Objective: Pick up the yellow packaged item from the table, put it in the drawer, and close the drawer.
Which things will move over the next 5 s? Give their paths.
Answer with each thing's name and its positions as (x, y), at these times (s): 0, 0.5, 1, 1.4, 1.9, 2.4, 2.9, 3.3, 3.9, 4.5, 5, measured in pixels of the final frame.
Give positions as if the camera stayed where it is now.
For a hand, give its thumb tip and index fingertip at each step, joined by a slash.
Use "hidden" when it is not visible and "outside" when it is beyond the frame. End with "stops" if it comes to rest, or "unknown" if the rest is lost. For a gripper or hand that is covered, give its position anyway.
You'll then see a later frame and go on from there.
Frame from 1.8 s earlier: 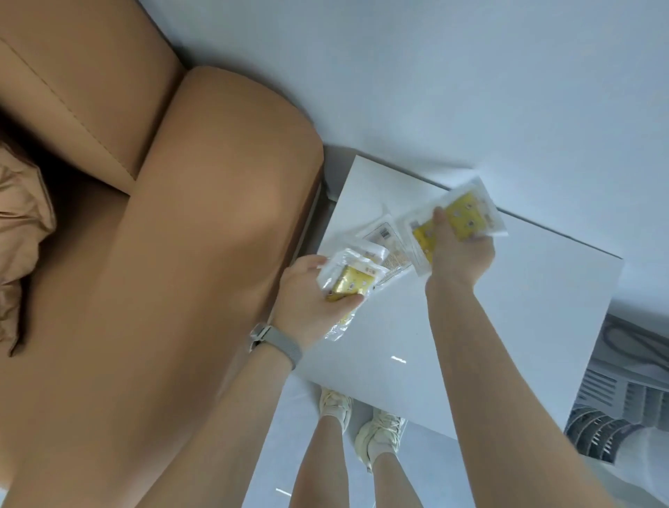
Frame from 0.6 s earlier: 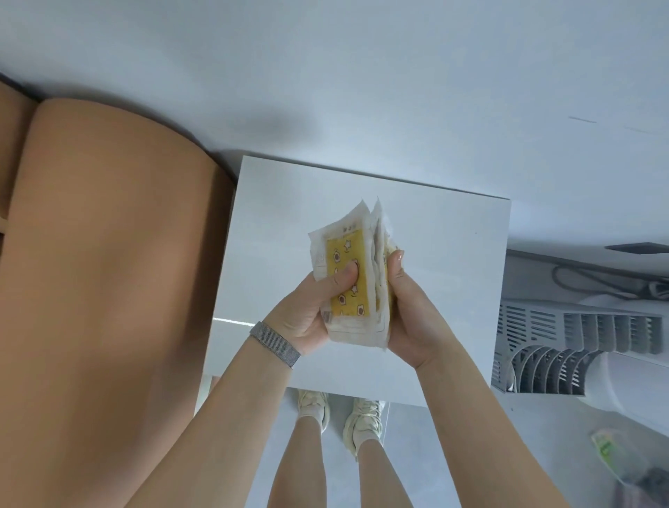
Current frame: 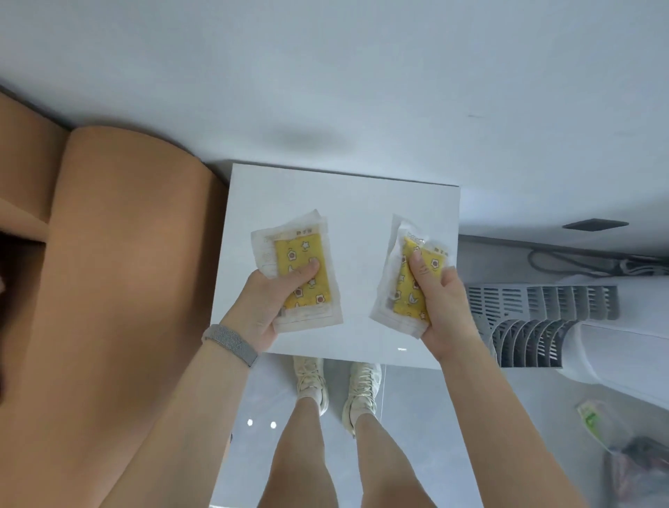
yellow packets in clear wrappers: (416, 281) outside hidden hidden hidden hidden hidden hidden hidden hidden outside
yellow packets in clear wrappers: (301, 272) (664, 481) hidden hidden hidden hidden hidden hidden hidden hidden outside
left hand: (321, 266)/(320, 256) outside unknown
right hand: (413, 258)/(405, 252) outside unknown

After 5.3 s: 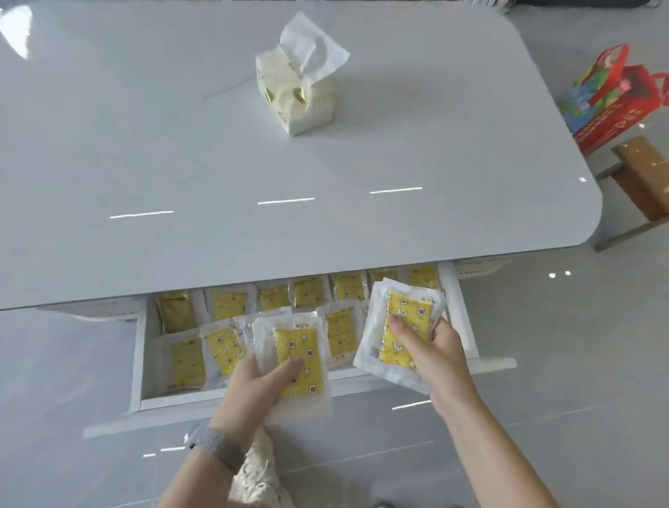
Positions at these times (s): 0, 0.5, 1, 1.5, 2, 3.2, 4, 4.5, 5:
yellow packets in clear wrappers: (405, 331) (340, 388) (330, 392) (331, 409) (349, 457) (402, 310) (396, 307) (395, 307) (394, 333)
yellow packets in clear wrappers: (297, 362) (290, 322) (334, 318) (339, 325) hidden hidden hidden hidden hidden
left hand: (309, 357)/(296, 368) (290, 326)/(292, 321) (341, 315)/(349, 318) (383, 337)/(352, 326) (344, 338)/(338, 341) (377, 277)/(384, 275) (392, 302)/(395, 274) (397, 300)/(391, 274) (259, 318)/(264, 317)
right hand: (387, 317)/(393, 317) (344, 331)/(356, 323) (353, 326)/(356, 302) (356, 336)/(350, 314) (336, 361)/(344, 315) (426, 270)/(434, 267) (434, 273)/(434, 278) (437, 275)/(427, 267) (395, 281)/(384, 272)

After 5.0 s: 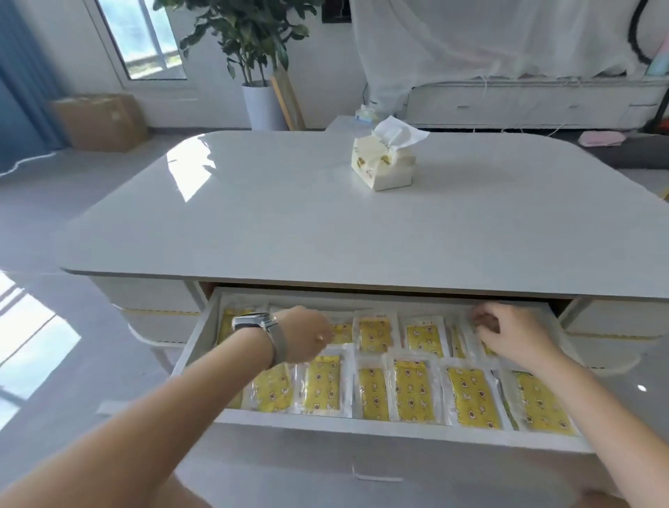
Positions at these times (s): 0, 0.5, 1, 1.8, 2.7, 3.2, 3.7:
yellow packets in clear wrappers: (495, 337) (516, 327) (516, 327) (516, 327) (516, 327) (516, 327) hidden
white coffee table drawer: (387, 375) (387, 375) (387, 375) (387, 375) (403, 365) (396, 338) (387, 317)
left hand: (320, 331)/(323, 341) (278, 326)/(321, 310) (280, 344)/(280, 311) (274, 341)/(275, 316) (367, 406)/(338, 360) (370, 339)/(333, 289) (342, 321)/(334, 272)
right hand: (482, 328)/(467, 318) (414, 362)/(401, 332) (408, 380)/(386, 344) (422, 356)/(408, 341) (455, 419)/(479, 365) (441, 354)/(471, 307) (441, 318)/(464, 276)

